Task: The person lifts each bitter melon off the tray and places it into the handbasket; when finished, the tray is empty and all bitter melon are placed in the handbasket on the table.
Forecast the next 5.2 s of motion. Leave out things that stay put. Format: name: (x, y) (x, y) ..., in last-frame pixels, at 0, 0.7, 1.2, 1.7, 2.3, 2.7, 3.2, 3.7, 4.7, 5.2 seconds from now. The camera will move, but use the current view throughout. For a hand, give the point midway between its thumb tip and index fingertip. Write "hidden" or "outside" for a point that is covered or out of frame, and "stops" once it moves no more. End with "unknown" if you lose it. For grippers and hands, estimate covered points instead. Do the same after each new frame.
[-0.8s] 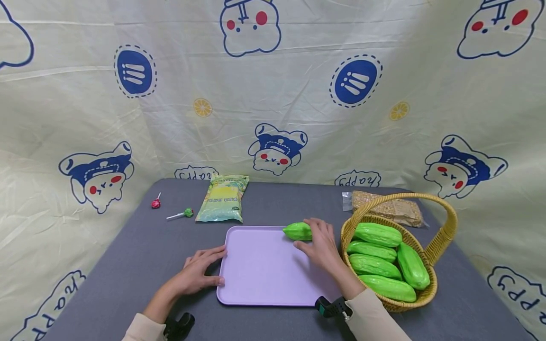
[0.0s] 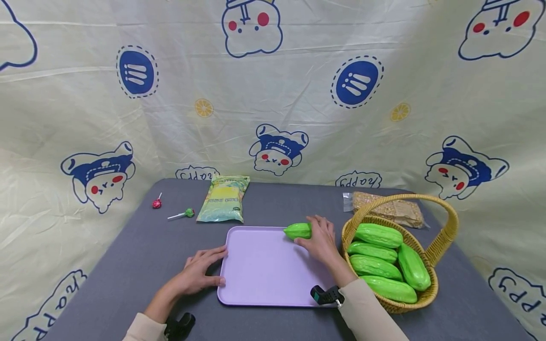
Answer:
green bitter melon: (302, 231) (302, 233) (297, 239) (294, 244) (292, 247) (292, 249) (294, 248) (302, 245) (354, 246) (379, 250)
right hand: (310, 227) (309, 231) (308, 238) (310, 239) (308, 243) (307, 246) (309, 245) (318, 244) (370, 246) (395, 249)

